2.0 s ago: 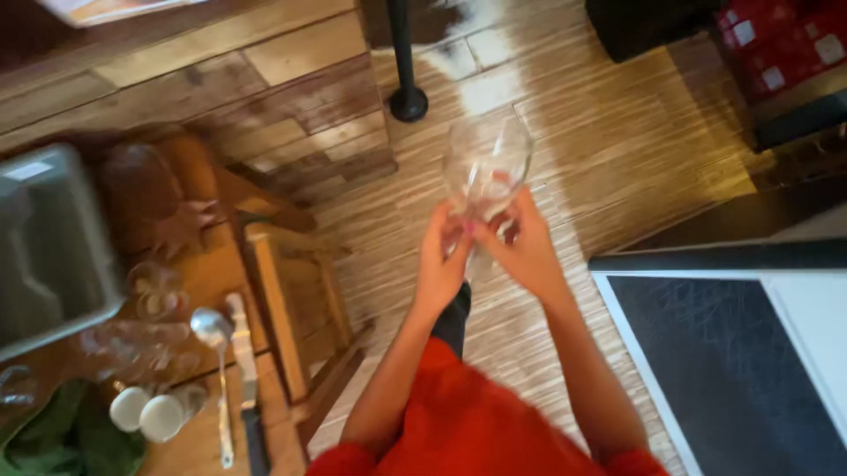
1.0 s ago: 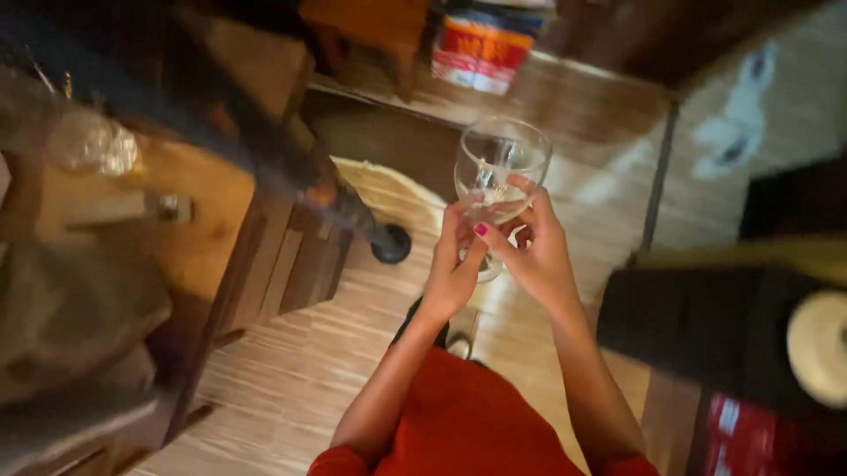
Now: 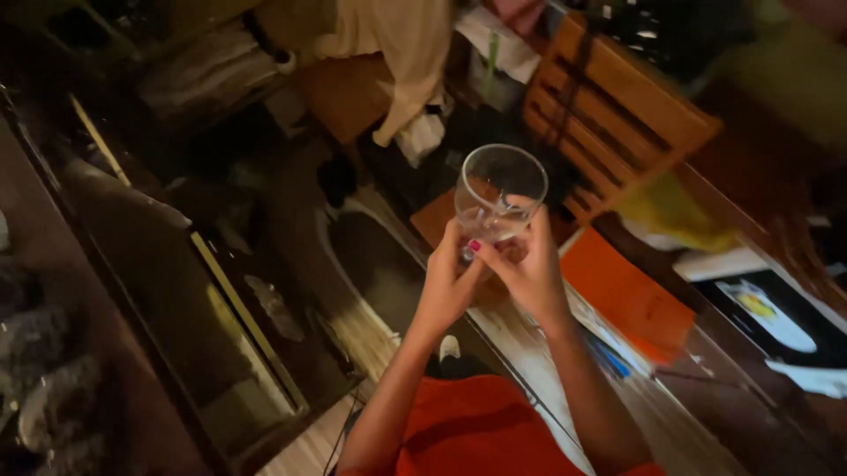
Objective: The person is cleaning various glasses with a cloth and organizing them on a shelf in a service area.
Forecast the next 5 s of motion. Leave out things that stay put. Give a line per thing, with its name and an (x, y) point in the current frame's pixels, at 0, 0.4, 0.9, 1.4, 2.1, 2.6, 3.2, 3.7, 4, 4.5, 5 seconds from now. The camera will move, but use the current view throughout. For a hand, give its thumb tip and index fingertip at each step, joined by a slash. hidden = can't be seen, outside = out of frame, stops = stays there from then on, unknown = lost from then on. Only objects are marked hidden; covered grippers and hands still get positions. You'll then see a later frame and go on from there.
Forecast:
clear wine glass: (498, 202) (486, 156) (508, 105) (527, 39) outside outside outside outside outside outside outside
left hand: (483, 253)/(475, 218) (450, 135)/(442, 104) outside outside outside outside outside outside outside outside outside
right hand: (479, 247)/(509, 199) (447, 125)/(475, 81) outside outside outside outside outside outside outside outside outside

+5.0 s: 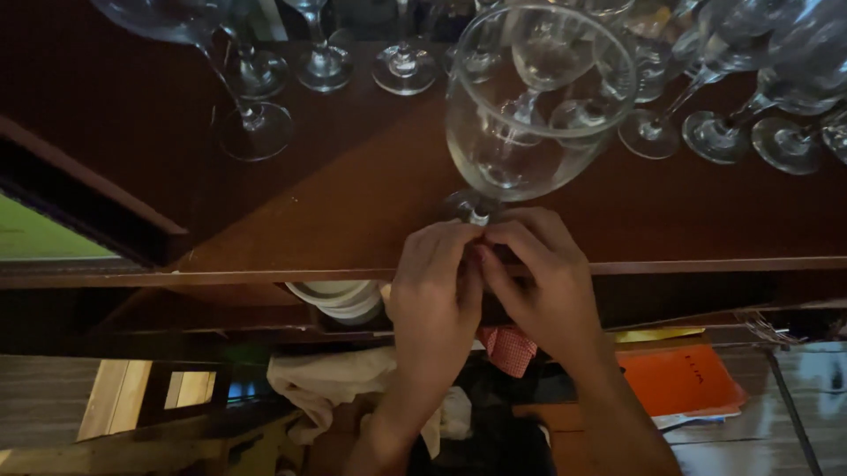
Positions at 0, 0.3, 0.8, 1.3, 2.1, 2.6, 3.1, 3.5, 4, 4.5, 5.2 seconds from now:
clear wine glass: (525, 126) (517, 96) (494, 72) (474, 58) (442, 90) (442, 90) hidden hidden hidden hidden hidden
left hand: (469, 258)/(471, 226) (465, 241)/(467, 206) (470, 232)/(469, 186) (466, 229)/(467, 178) (559, 306)/(564, 274) (753, 340)/(765, 322) (693, 357)/(685, 349) (652, 434)/(648, 433) outside outside outside
right hand: (482, 252)/(487, 231) (484, 241)/(483, 210) (480, 228)/(476, 190) (475, 226)/(472, 181) (568, 300)/(571, 280) (756, 342)/(766, 327) (710, 363)/(714, 349) (663, 442)/(663, 432) outside outside outside

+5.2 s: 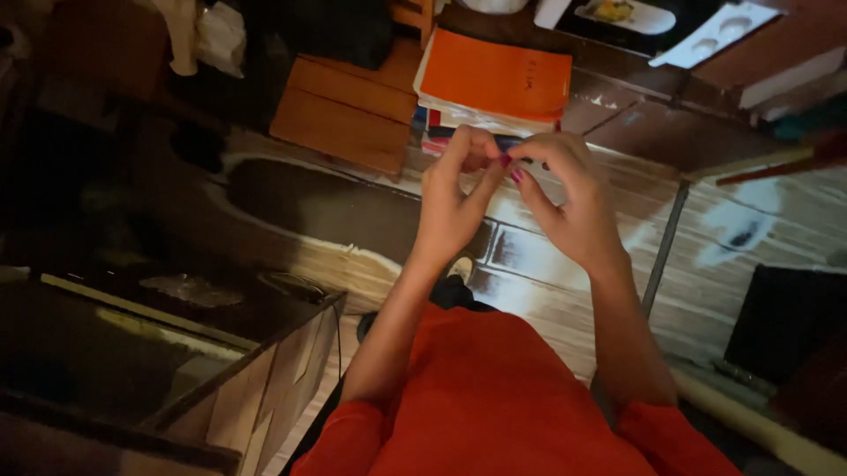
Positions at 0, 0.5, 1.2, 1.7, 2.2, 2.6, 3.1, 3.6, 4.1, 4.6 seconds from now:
left hand: (502, 166)/(488, 153) (446, 282)/(433, 274) (509, 411)/(511, 401) outside outside outside outside outside outside outside
right hand: (522, 175)/(519, 154) (465, 305)/(461, 286) (522, 432)/(527, 426) outside outside outside outside outside outside outside

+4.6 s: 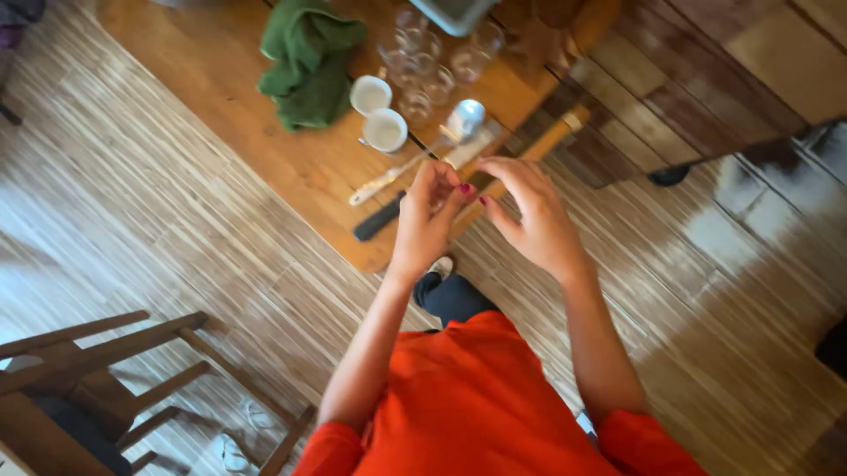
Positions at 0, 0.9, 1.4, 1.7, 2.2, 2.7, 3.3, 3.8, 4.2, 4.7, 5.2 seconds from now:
green cloth: (308, 59) (308, 59) (306, 65) (319, 84) (312, 29) (318, 53) (353, 25) (313, 19) (301, 39) (299, 38) (288, 28)
fluted sundae glass: hidden outside outside outside outside outside (300, 2) (277, 33) (281, 23) (279, 17) (273, 12)
left hand: (459, 190)/(452, 181) (254, 43)/(244, 33) (275, 20)/outside (310, 40)/(317, 13) outside outside (271, 13)/outside (259, 43)/outside (262, 35)/outside (261, 24)/outside (264, 26)/outside
right hand: (486, 200)/(481, 165) (217, 28)/outside (294, 31)/(308, 5) (295, 18)/outside outside outside outside (285, 21)/outside (291, 22)/outside (274, 4)/outside (260, 15)/outside

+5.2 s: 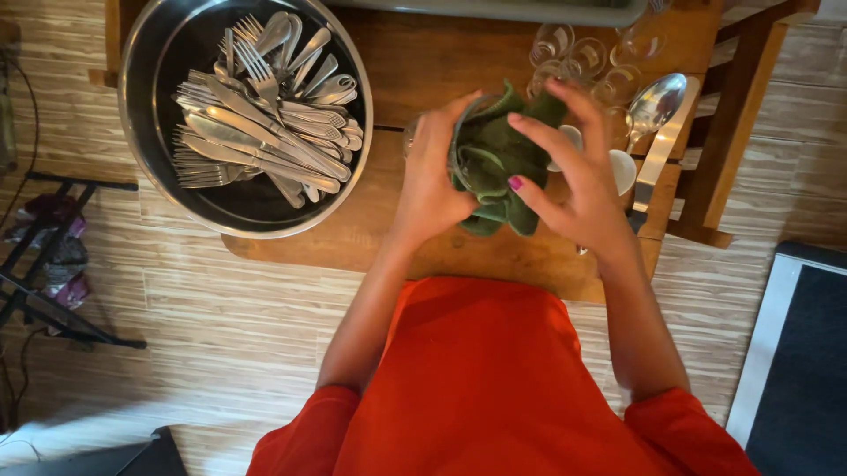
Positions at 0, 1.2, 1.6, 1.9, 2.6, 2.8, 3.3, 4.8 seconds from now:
green cloth: (499, 156) (446, 160) (458, 176) (448, 157) (487, 162) (481, 131) (474, 147) (491, 151)
fluted sundae glass: (461, 148) (437, 146) (451, 153) (448, 153) (468, 157) (461, 148) (471, 149) (465, 104)
left hand: (491, 175)/(472, 93) (455, 180)/(447, 102) (471, 186)/(460, 107) (446, 203)/(467, 115) (484, 184)/(493, 104) (489, 169)/(475, 85) (491, 188)/(494, 91) (491, 126)/(438, 57)
right hand: (516, 175)/(517, 120) (454, 157)/(443, 125) (461, 183)/(449, 168) (478, 183)/(456, 170) (499, 149)/(492, 141) (505, 129)/(503, 106) (482, 162)/(472, 147) (501, 157)/(520, 98)

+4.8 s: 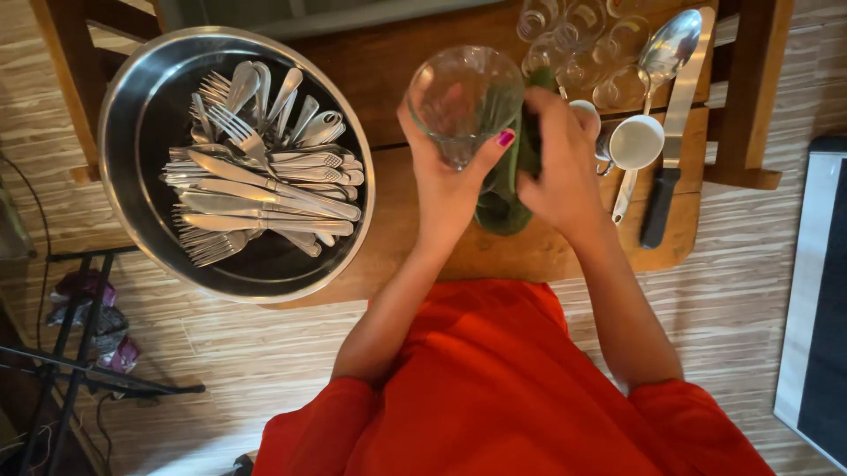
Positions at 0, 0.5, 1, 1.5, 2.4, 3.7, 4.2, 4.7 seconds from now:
green cloth: (512, 169) (503, 118) (508, 111) (499, 109) (526, 121) (464, 153) stops
fluted sundae glass: (464, 112) (480, 129) (464, 103) (468, 92) (461, 89) (589, 106) outside outside
left hand: (503, 137)/(428, 77) (509, 155)/(452, 100) (444, 98)/(450, 76) (460, 114)/(429, 80) (501, 125)/(426, 81) (604, 163)/(557, 68) outside outside
right hand: (518, 162)/(527, 96) (545, 86)/(519, 55) (499, 127)/(541, 59) (490, 140)/(518, 69) (524, 115)/(543, 81) (637, 172)/(651, 108) outside outside

